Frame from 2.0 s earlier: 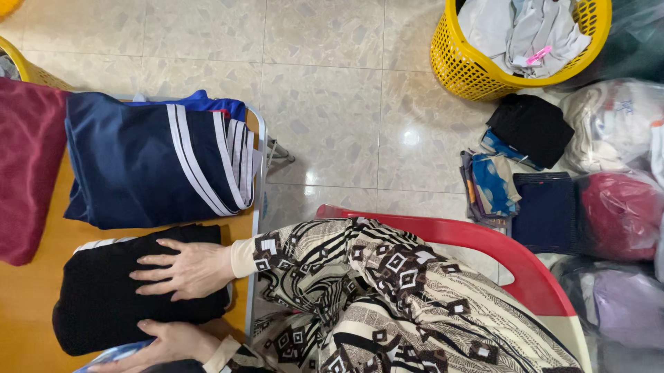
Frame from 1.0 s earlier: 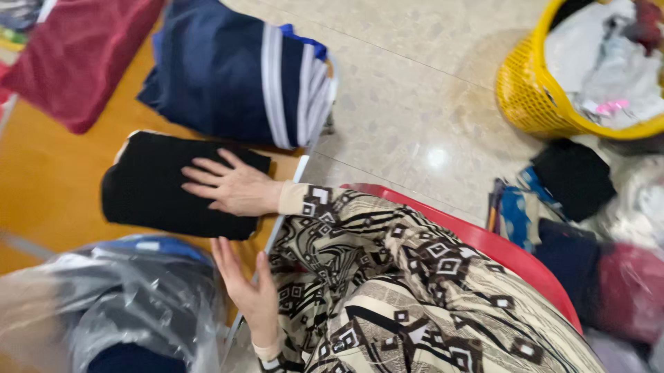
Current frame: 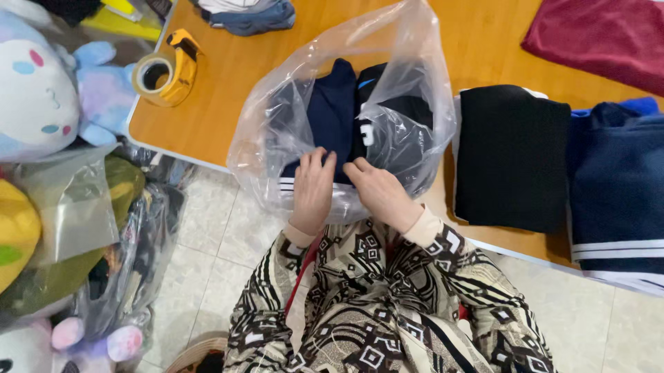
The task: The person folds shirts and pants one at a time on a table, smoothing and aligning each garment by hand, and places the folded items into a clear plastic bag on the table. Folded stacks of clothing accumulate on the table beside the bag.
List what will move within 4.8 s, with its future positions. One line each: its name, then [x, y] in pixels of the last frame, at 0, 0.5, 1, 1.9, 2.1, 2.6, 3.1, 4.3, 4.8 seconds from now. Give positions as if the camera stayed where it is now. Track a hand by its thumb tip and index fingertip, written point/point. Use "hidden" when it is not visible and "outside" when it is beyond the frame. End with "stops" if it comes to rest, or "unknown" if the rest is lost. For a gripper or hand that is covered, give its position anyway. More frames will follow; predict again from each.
clear plastic bag: [342, 119] [331, 127] [339, 123] [339, 123] [339, 123] [339, 123] [339, 123] [339, 123] [339, 133]
folded navy garment with white striped trim: [316, 124] [325, 130] [328, 119] [337, 108] [337, 107] [325, 176] outside [639, 187] [639, 187]
left hand: [329, 173]/[333, 150] [309, 186]/[311, 154] [312, 175]/[325, 150] [279, 136]/[297, 144] [284, 141]/[301, 138] [288, 195]/[290, 165] [623, 196]/[614, 129] [363, 187]/[360, 155] [319, 172]/[313, 143]
right hand: [366, 183]/[355, 168] [355, 178]/[352, 159] [355, 170]/[351, 163] [364, 113]/[351, 114] [362, 109]/[349, 110] [376, 218]/[374, 170] outside [463, 208]/[467, 189] [405, 184]/[415, 144]

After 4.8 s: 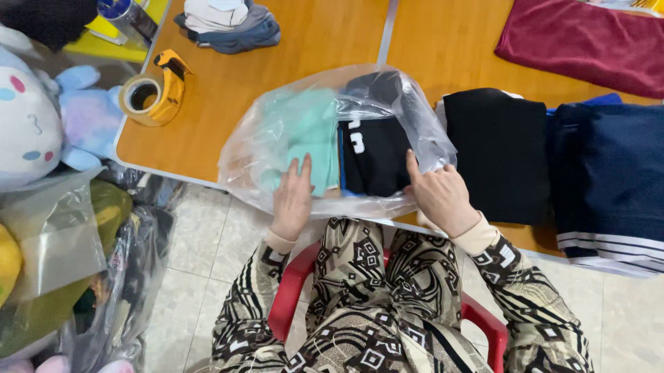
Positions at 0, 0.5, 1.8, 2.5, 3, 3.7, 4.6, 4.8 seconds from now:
folded black jersey with white number: [376, 140] [373, 137] [366, 133] [416, 234] [535, 157] [560, 150] stops
folded plain black garment: hidden hidden hidden [364, 133] [364, 133] [355, 143] [356, 174] [349, 183]
left hand: [315, 184]/[307, 155] [354, 161]/[334, 155] [341, 152]/[341, 143] [356, 193]/[364, 174] [480, 126]/[460, 95] [331, 150]/[318, 151] [334, 188]/[341, 173] [325, 202]/[336, 187]
right hand: [403, 190]/[410, 150] [398, 178]/[410, 169] [362, 148]/[365, 139] [429, 260]/[413, 229] [479, 203]/[507, 170] [418, 156]/[427, 137] [389, 159]/[371, 160] [392, 165]/[367, 167]

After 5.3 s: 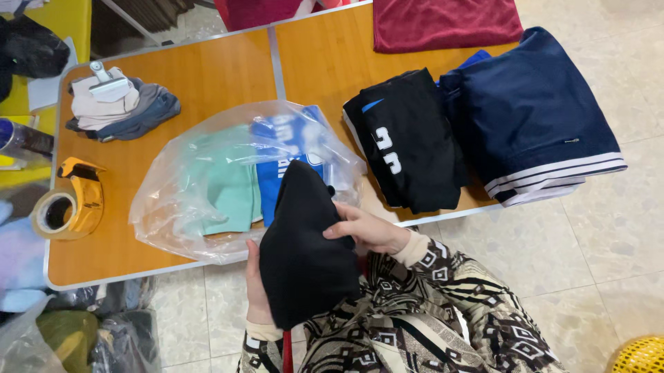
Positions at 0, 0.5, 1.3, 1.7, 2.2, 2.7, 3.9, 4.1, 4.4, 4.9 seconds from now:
folded plain black garment: [306, 249] [419, 123] [423, 131] stops
folded blue jersey with white lettering: [290, 150] [290, 150] [290, 150] [288, 162] [286, 163] [291, 159] [287, 149] [288, 154] [282, 173] [378, 203]
left hand: [256, 244]/[292, 228] [394, 143]/[360, 101] [362, 196]/[356, 173] [280, 202]/[264, 190] [315, 213]/[306, 183] [309, 199]/[305, 185] [299, 187]/[290, 172] [300, 205]/[287, 183] [236, 195]/[260, 186] [343, 220]/[326, 165]
right hand: [329, 232]/[312, 208] [457, 137]/[466, 105] [407, 167]/[418, 135] [331, 198]/[321, 177] [335, 208]/[339, 207] [343, 202]/[348, 202] [322, 166]/[308, 176] [306, 170]/[309, 162] [304, 176]/[302, 171] [451, 216]/[440, 183]

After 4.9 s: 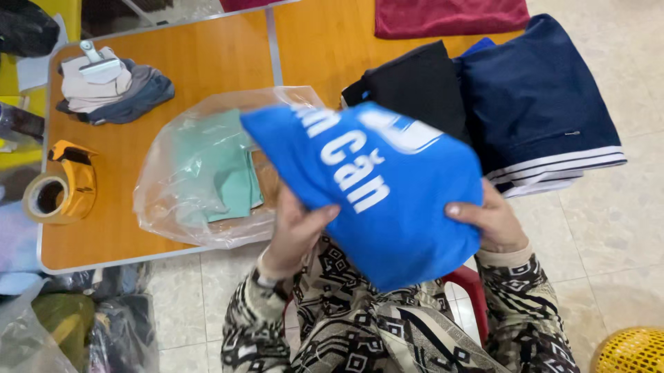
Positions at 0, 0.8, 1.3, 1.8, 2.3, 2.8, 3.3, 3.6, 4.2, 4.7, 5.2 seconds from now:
clear plastic bag: [228, 171] [252, 166] [237, 171] stops
folded blue jersey with white lettering: [373, 192] [422, 109] stops
folded mint green garment: [215, 166] [215, 166] [210, 159] [222, 163] [237, 182] [411, 198] [533, 117] [547, 115] [302, 254] [277, 159] [291, 193]
left hand: [337, 208]/[321, 152] [287, 198]/[282, 172] [246, 195]/[241, 189] [230, 195]/[210, 180] [201, 196]/[219, 184] [362, 210]/[300, 124] [495, 140]/[453, 101] [523, 112]/[514, 96] [268, 259]/[258, 220] [252, 167]/[235, 138] [278, 219]/[264, 183]
right hand: [446, 207]/[437, 173] [362, 199]/[361, 170] [252, 181]/[253, 179] [246, 169]/[245, 165] [254, 162]/[248, 157] [471, 182]/[456, 157] [593, 144]/[585, 127] [594, 137]/[593, 113] [348, 239]/[318, 195] [306, 180]/[289, 148] [316, 191]/[296, 168]

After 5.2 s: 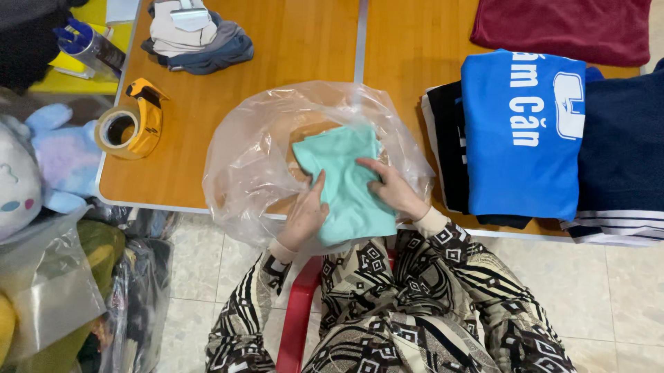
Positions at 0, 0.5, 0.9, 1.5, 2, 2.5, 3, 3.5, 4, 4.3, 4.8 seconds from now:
clear plastic bag: [311, 164] [323, 146] [318, 139] [321, 158] [313, 163] stops
folded blue jersey with white lettering: [524, 135] [524, 135] [524, 135] [524, 135] [521, 137] [524, 139] [538, 143] [522, 141] [404, 206] [285, 168] [278, 178]
folded mint green garment: [348, 183] [339, 145] [341, 142] [339, 145] [353, 143] stops
left hand: [325, 205]/[320, 167] [325, 175]/[314, 178] [305, 179]/[302, 170] [312, 203]/[309, 192] [461, 190]/[455, 161] [485, 163]/[483, 155] [486, 165]/[500, 163] [479, 147]/[486, 145] [349, 213]/[368, 199] [254, 194]/[243, 156] [262, 193]/[242, 167]
right hand: [371, 187]/[357, 160] [375, 155]/[370, 128] [332, 197]/[321, 166] [339, 186]/[330, 162] [567, 184]/[585, 166] [552, 185]/[583, 164] [597, 202]/[563, 189] [548, 165]/[537, 147] [442, 209]/[430, 156] [326, 172]/[315, 127] [312, 191]/[307, 155]

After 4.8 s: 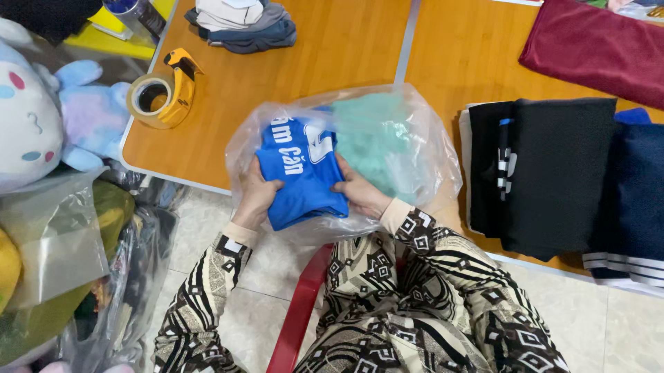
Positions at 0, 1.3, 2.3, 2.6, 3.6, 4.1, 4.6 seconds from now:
folded plain black garment: [558, 176] [558, 176] [558, 176] [544, 173] [559, 167] [551, 173] [457, 220]
folded blue jersey with white lettering: [301, 171] [304, 154] [298, 164] stops
left hand: [281, 183]/[264, 154] [294, 172]/[280, 146] [439, 220]/[447, 201] [482, 222]/[477, 188] [514, 172]/[516, 174] [517, 186]/[522, 167] [402, 235]/[406, 194]
right hand: [332, 189]/[331, 152] [322, 215]/[308, 183] [522, 229]/[548, 208] [505, 246]/[548, 219] [614, 216]/[565, 190] [599, 184]/[571, 171] [482, 245]/[487, 200]

